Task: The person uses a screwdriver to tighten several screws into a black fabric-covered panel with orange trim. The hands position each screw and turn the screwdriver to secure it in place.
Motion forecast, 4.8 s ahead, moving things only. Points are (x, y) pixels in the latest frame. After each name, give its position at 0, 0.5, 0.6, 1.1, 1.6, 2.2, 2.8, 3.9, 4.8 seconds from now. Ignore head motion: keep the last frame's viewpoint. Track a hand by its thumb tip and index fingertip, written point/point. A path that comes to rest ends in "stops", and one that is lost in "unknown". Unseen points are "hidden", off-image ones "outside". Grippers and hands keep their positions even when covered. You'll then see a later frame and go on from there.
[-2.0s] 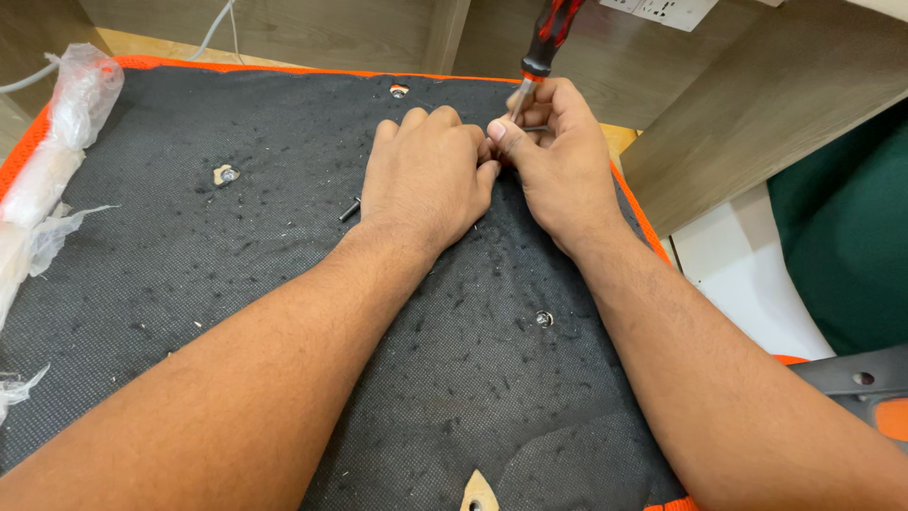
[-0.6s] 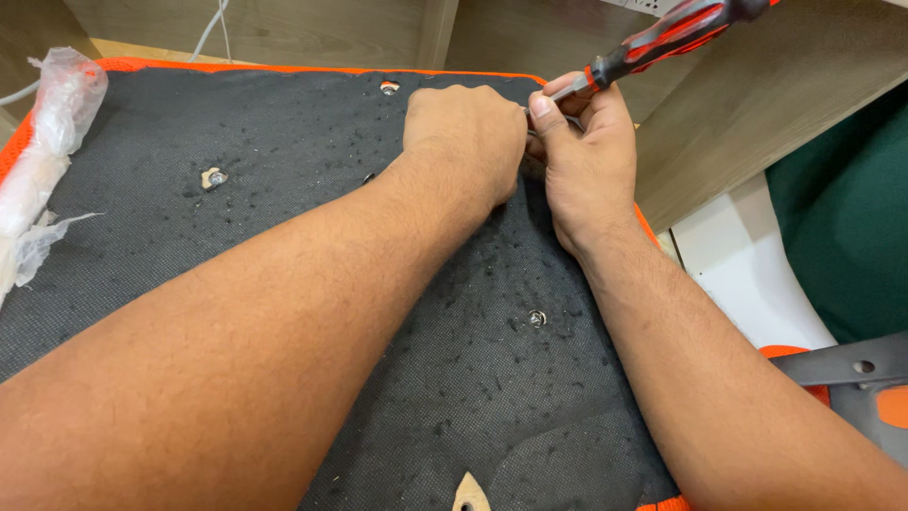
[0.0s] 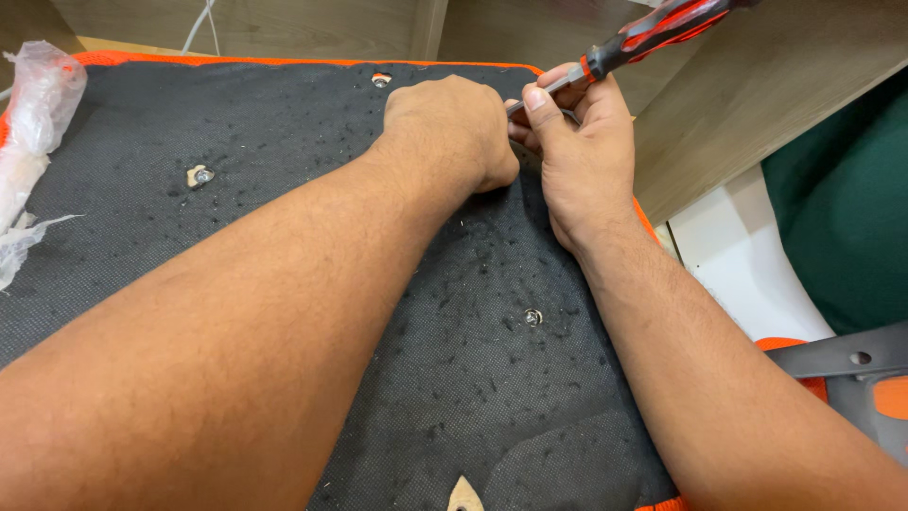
red and black screwdriver: (613, 53) (612, 55) (617, 52) (603, 60) (585, 64) (471, 36) (268, 32) (209, 36) (221, 7)
black screw: (325, 208) (325, 208) (324, 205) (321, 187) (298, 164) hidden hidden hidden hidden
black fabric seat panel with orange trim: (340, 277) (340, 277) (340, 277) (340, 277) (340, 277) (372, 287) (359, 279) stops
left hand: (480, 166)/(472, 151) (431, 124)/(380, 135) (381, 167)/(360, 183) (339, 203)/(326, 180) (306, 191)/(295, 170) (232, 150)/(241, 149) (228, 162)/(218, 153) (249, 159)/(235, 161) (245, 162)/(238, 155)
right hand: (535, 90)/(542, 80) (535, 90)/(543, 83) (537, 87)/(545, 80) (523, 92)/(536, 83) (512, 108)/(522, 92) (413, 101)/(421, 87) (239, 96)/(244, 79) (223, 102)/(205, 90) (216, 28)/(216, 13)

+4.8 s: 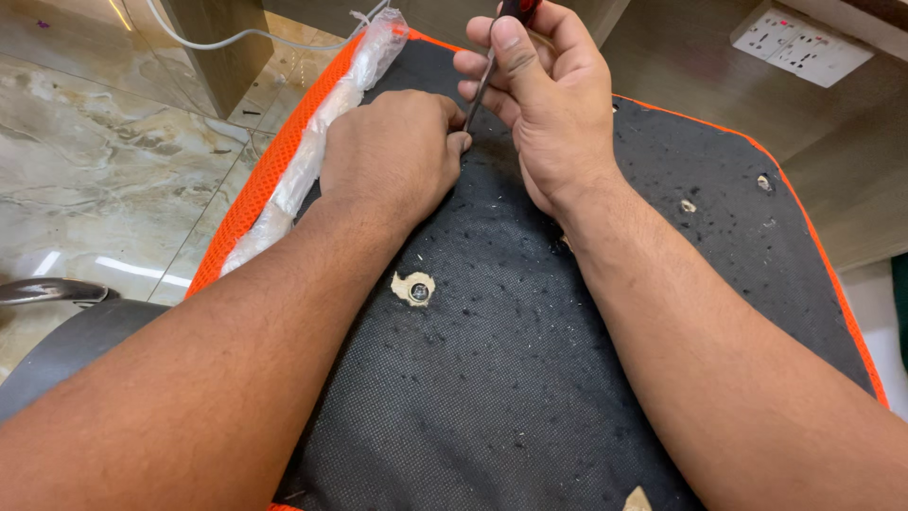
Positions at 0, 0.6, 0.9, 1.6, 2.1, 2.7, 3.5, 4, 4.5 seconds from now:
red and black screwdriver: (516, 7) (501, 11) outside (505, 29) (479, 24) (477, 34) (493, 37) (540, 13) (530, 23)
left hand: (467, 142)/(458, 134) (471, 139)/(450, 141) (469, 141)/(449, 140) (469, 138)/(455, 125) (466, 139)/(451, 136) (471, 123)/(440, 129) (456, 153)/(445, 144) (444, 144)/(428, 134) (440, 138)/(431, 129)
right hand: (511, 25)/(503, 11) (523, 24)/(501, 6) (511, 22)/(491, 15) (469, 70)/(472, 71) (458, 85)/(457, 83) (465, 85)/(454, 71) (479, 91)/(459, 82) (507, 63)/(490, 55) (502, 72)/(486, 61)

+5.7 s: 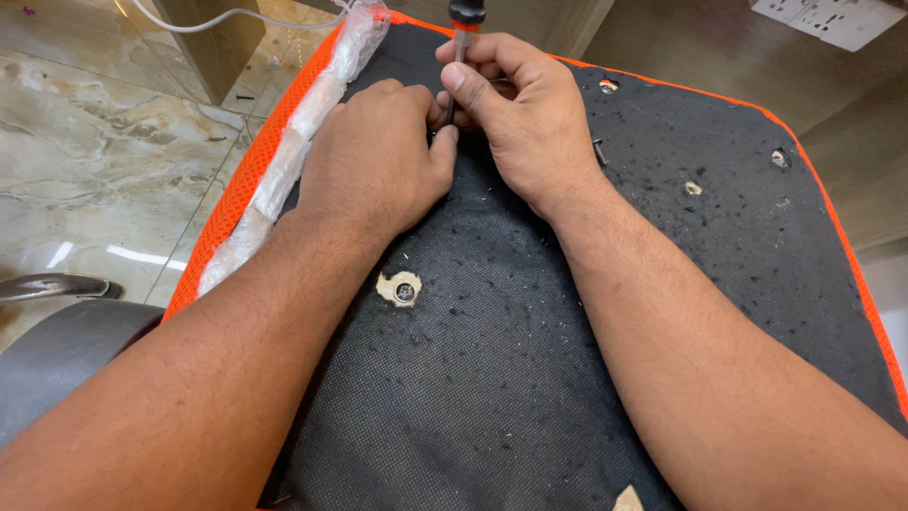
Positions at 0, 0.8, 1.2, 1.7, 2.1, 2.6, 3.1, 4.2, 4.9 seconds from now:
red and black screwdriver: (467, 10) (470, 12) (475, 14) (473, 14) (470, 13) (466, 15) (489, 25) (471, 19) (524, 8)
left hand: (452, 134)/(425, 129) (449, 135)/(433, 128) (447, 135)/(427, 127) (457, 120)/(443, 110) (459, 115)/(439, 111) (459, 89)/(455, 87) (476, 106)/(449, 110) (467, 104)/(431, 106) (439, 137)/(436, 124)
right hand: (452, 72)/(444, 57) (454, 65)/(451, 59) (457, 61)/(460, 56) (457, 62)/(456, 48) (458, 63)/(452, 46) (456, 63)/(447, 45) (462, 29)/(462, 40) (455, 51)/(462, 5) (512, 27)/outside

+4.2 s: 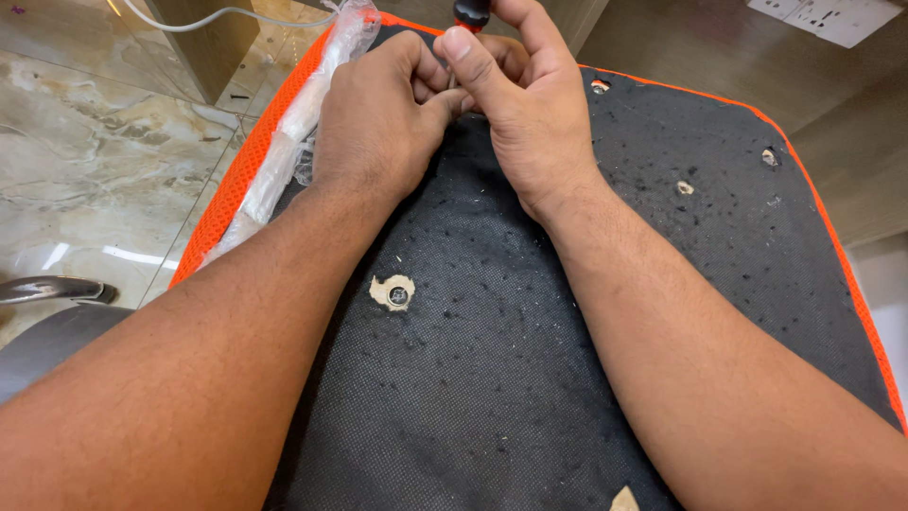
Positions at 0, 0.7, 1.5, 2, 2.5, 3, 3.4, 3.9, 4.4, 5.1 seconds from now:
red and black screwdriver: (472, 11) (526, 1) (631, 5) (609, 20) (519, 116) (444, 150) stops
black screw: hidden hidden hidden hidden (515, 67) (586, 79) (631, 87) (697, 118) (694, 119) (683, 123)
left hand: (467, 98)/(430, 99) (438, 131)/(435, 118) (406, 151)/(401, 120) (393, 146)/(406, 145) (500, 20)/(509, 33) (560, 121)/(530, 83) (568, 166)/(541, 137) (638, 176)/(610, 166) (637, 169)/(609, 166) (635, 166)/(609, 159)
right hand: (457, 43)/outside (514, 20)/outside (615, 19)/outside (586, 40)/(584, 12) (518, 125)/(518, 103) (524, 153)/(528, 110) (619, 108)/(626, 71) (679, 131)/(697, 114) (678, 130)/(702, 115) (661, 137)/(678, 121)

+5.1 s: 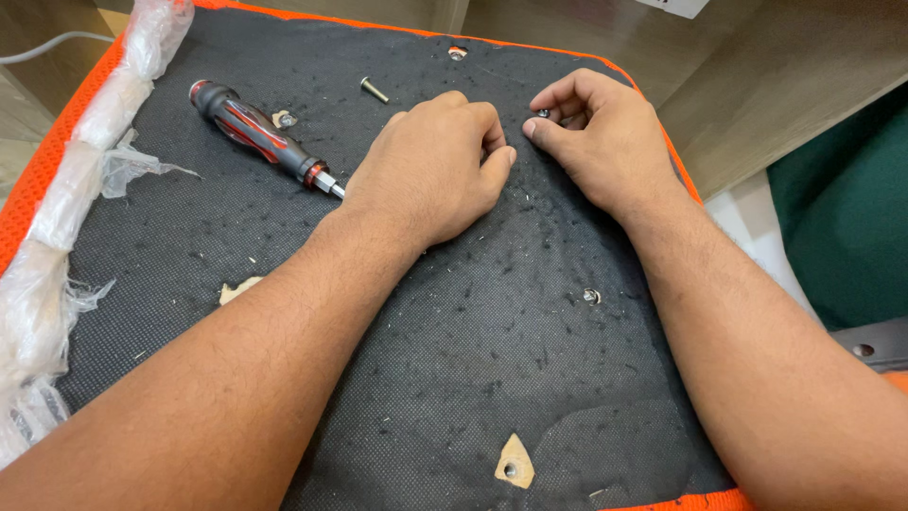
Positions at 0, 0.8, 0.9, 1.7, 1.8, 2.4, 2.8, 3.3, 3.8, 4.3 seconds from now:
black screw: (543, 114) hidden hidden (573, 97) (561, 107) (542, 124) (513, 132) (510, 131) stops
black fabric seat panel with orange trim: (411, 237) (411, 237) (411, 237) (411, 237) (411, 237) (385, 239) (361, 246) (364, 245) (363, 246) (370, 250)
left hand: (508, 158)/(485, 155) (561, 166)/(553, 108) (563, 165)/(560, 114) (536, 152)/(527, 144) (538, 151)/(533, 140) (524, 142)/(519, 122) (501, 140)/(492, 120) stops
right hand: (527, 128)/(539, 112) (565, 80)/(583, 70) (573, 78)/(587, 63) (575, 107)/(574, 79) (572, 102)/(573, 84) (556, 115)/(556, 103) (527, 123)/(523, 109) (525, 120)/(525, 108) (513, 117)/(519, 107) (514, 117)/(520, 108)

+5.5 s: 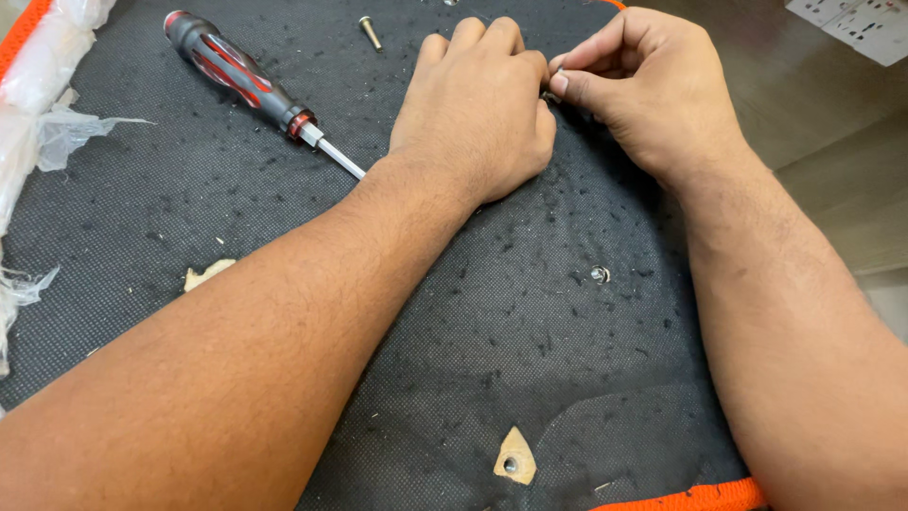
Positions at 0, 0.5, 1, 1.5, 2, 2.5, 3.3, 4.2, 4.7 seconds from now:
red and black screwdriver: (287, 114) (287, 114) (287, 114) (360, 175) (433, 36) (584, 10) outside outside outside
black screw: (549, 91) (559, 101) (570, 113) (583, 127) (583, 127) (583, 127) (519, 97) (527, 96) hidden
left hand: (536, 102)/(532, 80) (538, 101)/(526, 73) (499, 72)/(491, 59) (337, 102)/(324, 27) (390, 10)/(360, 35) (520, 124)/(505, 91) (515, 116)/(497, 113) (518, 114)/(505, 103) (521, 115)/(514, 95)
right hand: (556, 76)/(570, 63) (555, 94)/(572, 88) (561, 106)/(571, 89) (352, 212)/(374, 131) (465, 64)/(437, 96) outside outside (556, 23)/(545, 0) (533, 22)/(553, 13)

